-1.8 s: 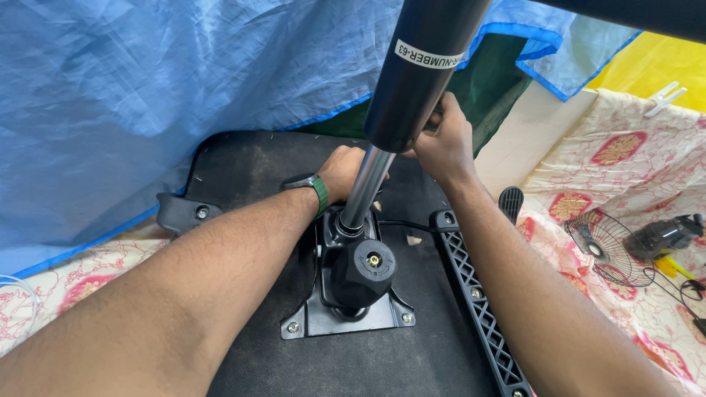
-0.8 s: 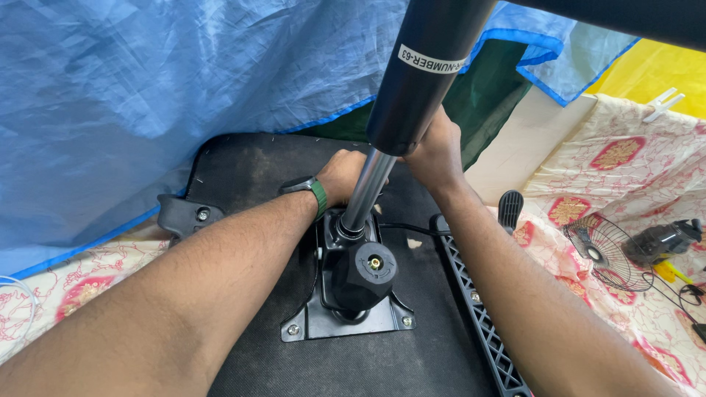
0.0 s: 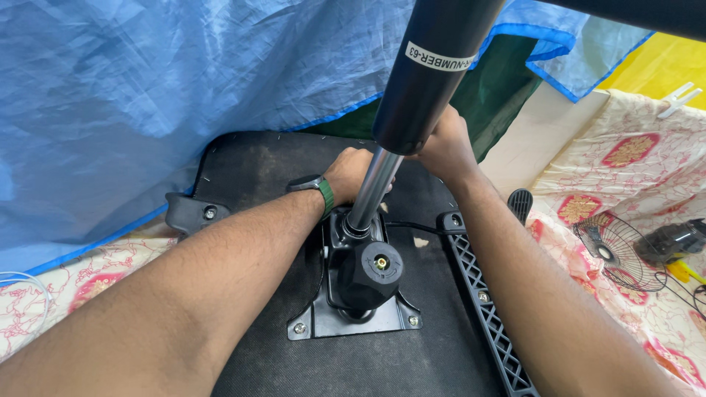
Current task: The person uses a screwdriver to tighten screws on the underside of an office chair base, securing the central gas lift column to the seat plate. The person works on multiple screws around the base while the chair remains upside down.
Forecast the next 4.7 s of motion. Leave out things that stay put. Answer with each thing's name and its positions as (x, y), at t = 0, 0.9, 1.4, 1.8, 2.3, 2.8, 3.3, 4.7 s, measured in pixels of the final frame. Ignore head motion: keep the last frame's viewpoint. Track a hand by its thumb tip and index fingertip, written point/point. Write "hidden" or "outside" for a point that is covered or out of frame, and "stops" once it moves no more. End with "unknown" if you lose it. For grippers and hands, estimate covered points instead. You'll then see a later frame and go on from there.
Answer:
right hand: (393, 134)/(405, 114) (400, 134)/(399, 122) (399, 137)/(391, 130) (395, 138)/(395, 135) (396, 145)/(403, 136) (396, 139)/(397, 138) (393, 139)/(396, 136) (387, 138)/(391, 134)

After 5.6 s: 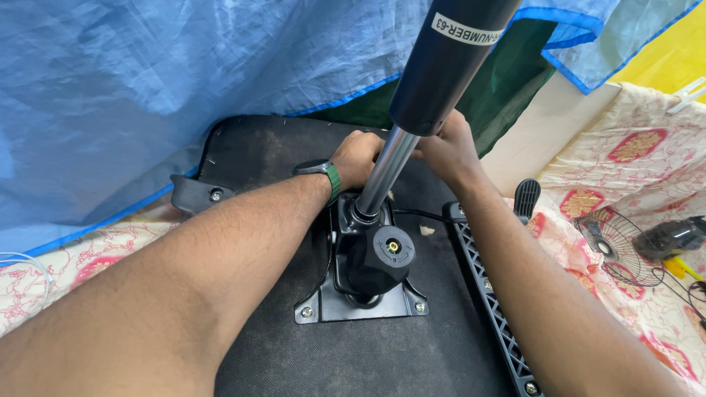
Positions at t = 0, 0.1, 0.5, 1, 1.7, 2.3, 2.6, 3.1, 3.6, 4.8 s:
right hand: (408, 129)/(405, 125) (411, 134)/(406, 126) (416, 122)/(415, 119) (409, 120)/(406, 114) (412, 126)/(414, 124) (411, 120)/(415, 113) (399, 124)/(399, 116) (400, 130)/(397, 115) (404, 132)/(399, 118) (397, 122)/(404, 114)

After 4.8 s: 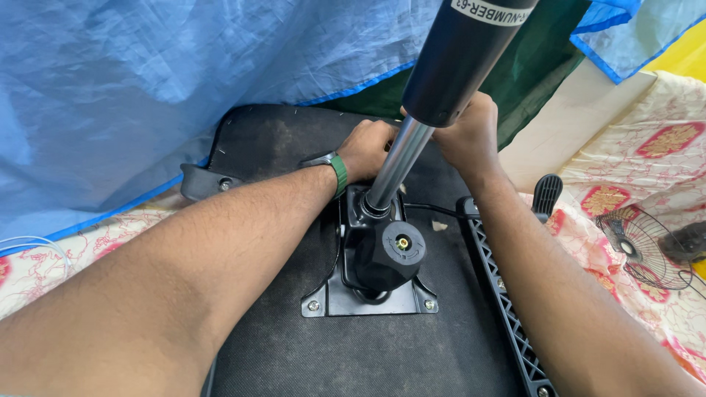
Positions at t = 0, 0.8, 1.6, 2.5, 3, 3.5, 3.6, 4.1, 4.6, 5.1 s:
left hand: (408, 155)/(401, 155) (403, 158)/(400, 152) (409, 155)/(402, 150) (417, 146)/(403, 138) (431, 129)/(416, 122) (442, 134)/(412, 129) (444, 133)/(413, 131) (443, 124)/(413, 131) (430, 115)/(417, 121) (438, 121)/(419, 125)
right hand: (409, 112)/(416, 104) (410, 120)/(411, 107) (411, 117)/(417, 112) (416, 128)/(419, 117) (427, 116)/(430, 106) (434, 111)/(444, 92) (435, 112)/(444, 93) (441, 113)/(446, 85) (436, 111)/(445, 80) (435, 110)/(443, 86)

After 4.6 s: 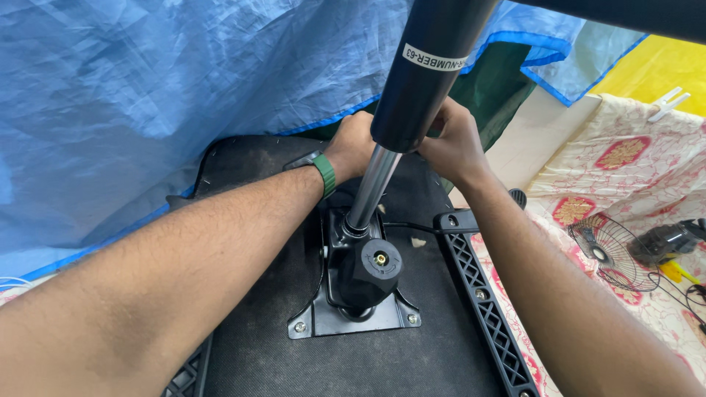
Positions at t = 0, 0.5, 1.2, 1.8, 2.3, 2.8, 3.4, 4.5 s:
left hand: (398, 143)/(387, 149) (406, 148)/(390, 152) (414, 153)/(392, 152) (409, 157)/(398, 155) (409, 158)/(402, 157) (417, 161)/(409, 155) (413, 155)/(407, 154) (408, 159)/(406, 160)
right hand: (402, 139)/(408, 113) (401, 139)/(407, 118) (407, 144)/(407, 129) (405, 142)/(408, 131) (404, 143)/(405, 129) stops

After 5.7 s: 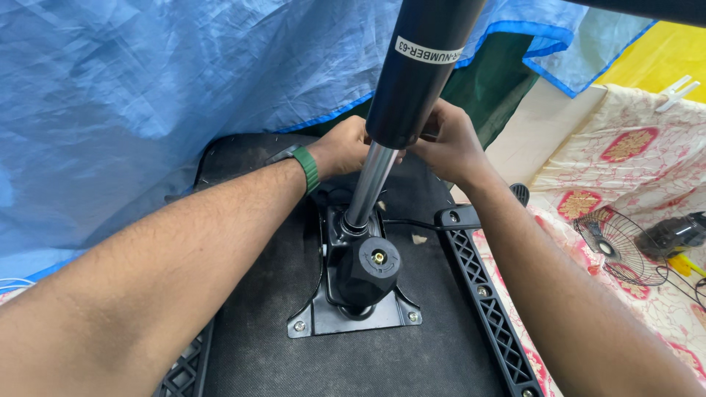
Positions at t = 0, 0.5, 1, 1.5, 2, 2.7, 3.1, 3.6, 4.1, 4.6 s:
left hand: (403, 156)/(395, 159) (410, 162)/(398, 152) (406, 166)/(398, 158) (405, 134)/(389, 137) (417, 137)/(407, 127) (428, 135)/(418, 124) (432, 142)/(429, 119) (432, 149)/(424, 126) (433, 146)/(422, 133) (425, 151)/(409, 147)
right hand: (400, 140)/(403, 116) (399, 132)/(414, 117) (409, 130)/(422, 98) (411, 116)/(423, 80) (427, 95)/(422, 72) (429, 93)/(428, 68) (428, 103)/(439, 59) (428, 112)/(447, 70) (425, 106)/(440, 79) (421, 102)/(431, 85)

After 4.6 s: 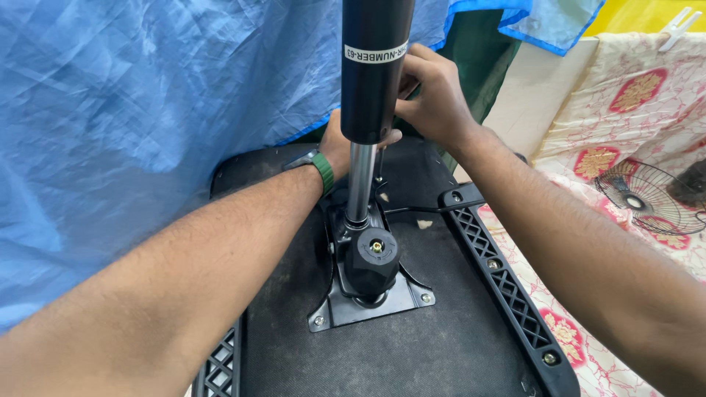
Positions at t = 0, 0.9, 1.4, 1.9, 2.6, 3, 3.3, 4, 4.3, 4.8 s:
black-handled screwdriver: (389, 128) (392, 124) (395, 123) (389, 120) (391, 126) (397, 108) (396, 108) (392, 116) stops
left hand: (395, 138)/(380, 138) (399, 143)/(387, 116) (404, 143)/(390, 119) (390, 135)/(389, 131) (391, 136)/(388, 136) (389, 144)/(380, 144) (385, 142)/(376, 142) (386, 144)/(377, 148) (378, 145)/(374, 154) (389, 142)/(381, 153)
right hand: (376, 94)/(380, 76) (376, 100)/(379, 85) (388, 99)/(392, 82) (400, 107)/(376, 77) (380, 108)/(376, 92) (376, 103)/(378, 84) (376, 111)/(375, 94) (368, 114)/(371, 89) (381, 119)/(370, 99) (378, 115)/(374, 94)

